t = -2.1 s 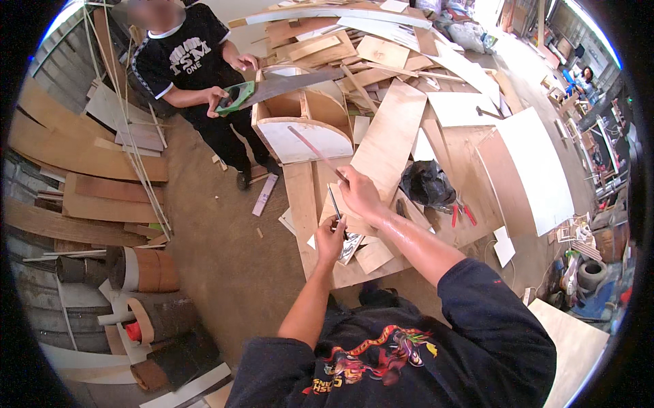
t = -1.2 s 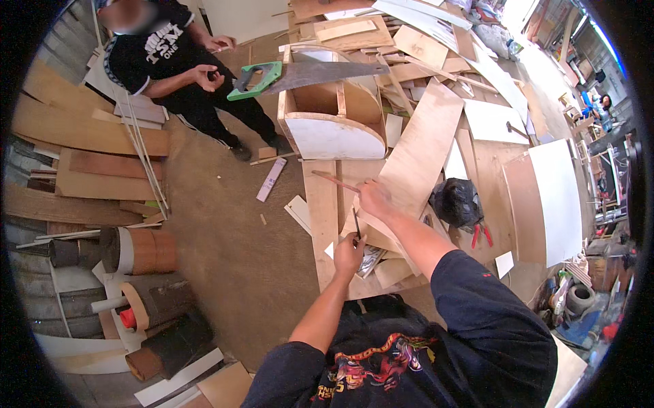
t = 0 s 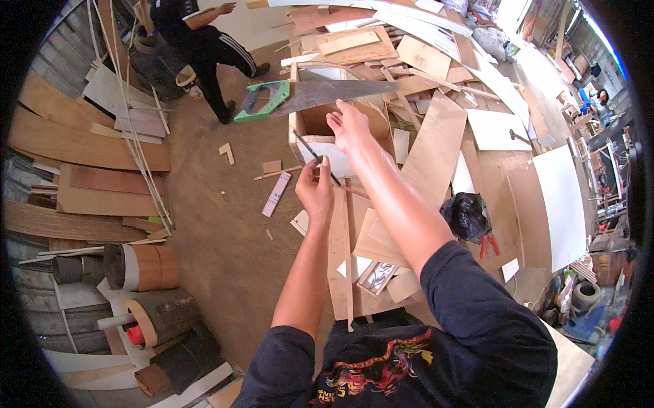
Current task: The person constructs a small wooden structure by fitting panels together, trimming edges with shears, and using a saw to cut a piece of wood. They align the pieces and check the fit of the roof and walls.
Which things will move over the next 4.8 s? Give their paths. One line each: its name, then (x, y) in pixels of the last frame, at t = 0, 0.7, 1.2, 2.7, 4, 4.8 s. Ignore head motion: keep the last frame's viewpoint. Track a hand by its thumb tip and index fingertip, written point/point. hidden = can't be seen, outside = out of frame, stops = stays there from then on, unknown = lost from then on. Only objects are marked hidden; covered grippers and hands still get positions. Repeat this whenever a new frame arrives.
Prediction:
hand saw with green handle: (307, 96) (319, 92) (423, 169) (572, 292) (554, 217) (537, 210)
thin black pencil-like tool: (316, 157) (320, 164) (369, 283) hidden hidden hidden
left hand: (325, 160)/(324, 161) (329, 172)/(330, 168) (370, 293)/(365, 289) (555, 308)/(548, 312) (499, 253)/(495, 248) (515, 256)/(509, 250)
right hand: (339, 98)/(337, 101) (352, 105)/(347, 101) (447, 165)/(440, 160) (537, 321)/(548, 315) (546, 234)/(545, 232) (531, 227)/(529, 228)

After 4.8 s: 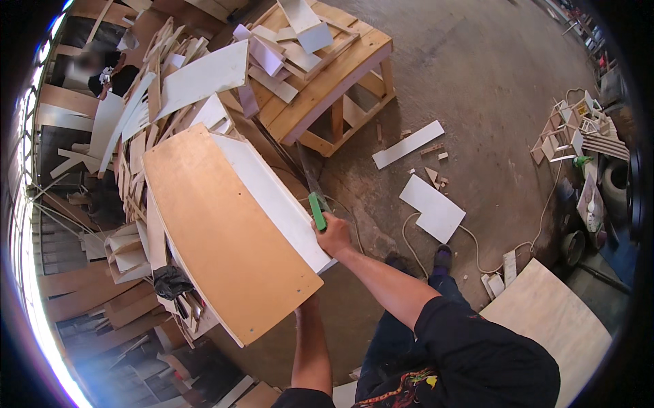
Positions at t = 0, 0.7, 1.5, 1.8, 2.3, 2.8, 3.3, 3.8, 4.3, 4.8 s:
hand saw with green handle: (313, 188) (315, 196) (342, 223) (342, 234) (343, 247) (339, 239) (347, 256) (342, 253) stops
left hand: (281, 283)/(288, 270) (281, 282)/(286, 276) (279, 282)/(289, 277) (309, 285)/(290, 284) (312, 260)/(294, 249) (294, 253)/(284, 241) (295, 250)/(285, 239) (295, 249)/(287, 233) (292, 245)/(285, 231) (297, 243)/(287, 229)
right hand: (313, 223)/(320, 221) (314, 230)/(320, 224) (349, 265)/(360, 262) (363, 279)/(372, 274) (363, 282)/(371, 278) (357, 270)/(364, 265) (365, 282)/(373, 278) (361, 280)/(368, 275) (360, 280)/(368, 276) (363, 280)/(367, 270)

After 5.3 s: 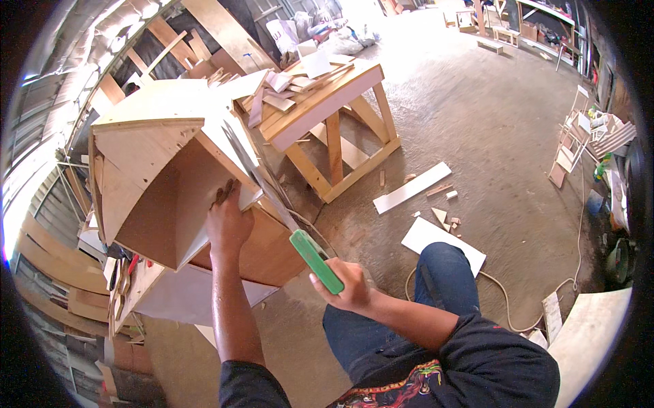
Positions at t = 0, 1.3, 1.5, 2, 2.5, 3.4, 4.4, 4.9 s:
hand saw with green handle: (283, 214) (275, 185) (281, 202) (265, 174) (272, 184) (271, 192) (275, 201) (265, 175)
right hand: (311, 277)/(321, 270) (308, 246)/(316, 244) (309, 254)/(319, 252) (295, 234)/(306, 235) (304, 240)/(315, 240) (301, 244)/(311, 244) (299, 250)/(310, 250) (294, 235)/(300, 232)

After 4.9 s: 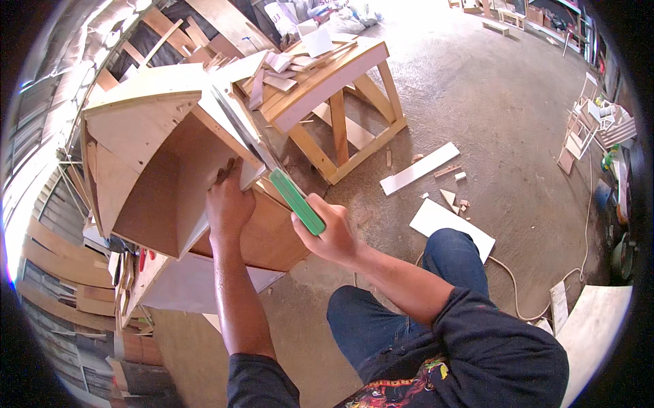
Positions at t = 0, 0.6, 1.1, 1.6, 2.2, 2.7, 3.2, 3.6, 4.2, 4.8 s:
hand saw with green handle: (265, 158) (254, 167) (256, 169) (257, 161) (261, 168) (266, 182) (253, 152) (265, 172) (255, 148) (256, 151)
left hand: (240, 191)/(236, 160) (226, 189)/(225, 160) (230, 182)/(224, 165) (233, 179)/(228, 166) (235, 185)/(228, 168) (232, 188)/(228, 163) (235, 186)/(233, 159) stops
right hand: (297, 222)/(304, 218) (279, 234)/(292, 223) (264, 238)/(279, 226) (254, 229)/(268, 216) (273, 247)/(285, 230) (289, 249)/(301, 238) (281, 213)/(288, 208) (294, 231)/(302, 229) (285, 205)/(297, 208) (283, 209)/(289, 205)

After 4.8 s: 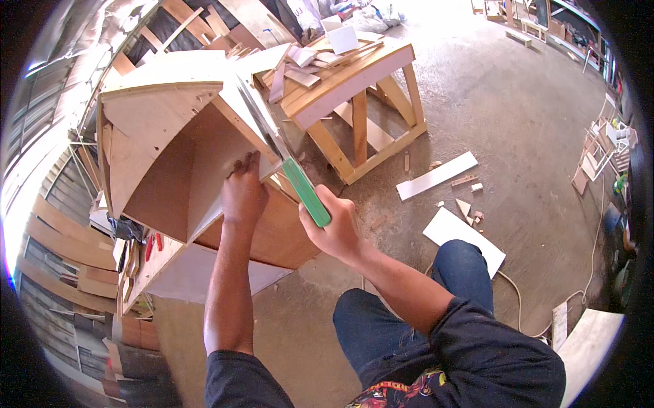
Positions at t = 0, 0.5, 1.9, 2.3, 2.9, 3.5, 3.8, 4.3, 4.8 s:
hand saw with green handle: (280, 148) (292, 173) (284, 155) (276, 146) (284, 156) (279, 164) (282, 161) (280, 169) (275, 154)
left hand: (256, 184)/(254, 155) (254, 183)/(253, 155) (254, 185)/(252, 156) (253, 182)/(253, 152) (252, 183)/(250, 156) (249, 184)/(246, 159) (245, 182)/(245, 157) (254, 188)/(247, 168) (249, 191)/(249, 167)
right hand: (304, 210)/(311, 207) (313, 224)/(323, 225) (306, 213)/(314, 210) (294, 209)/(305, 197) (300, 220)/(314, 209) (284, 236)/(298, 225) (284, 233)/(298, 222) (289, 240)/(304, 232) (292, 229)/(304, 217)

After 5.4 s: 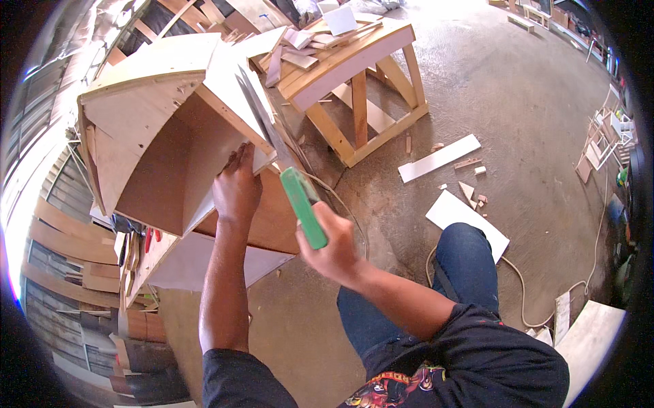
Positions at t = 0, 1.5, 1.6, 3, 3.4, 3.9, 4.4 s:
hand saw with green handle: (282, 156) (278, 144) (281, 155) (285, 157) (286, 163) (293, 166) (290, 159)
right hand: (301, 228)/(314, 219) (295, 211)/(307, 201) (299, 219)/(312, 209) (310, 221)/(315, 210) (307, 226)/(315, 225) (316, 222)/(322, 219) (314, 222)/(318, 220)

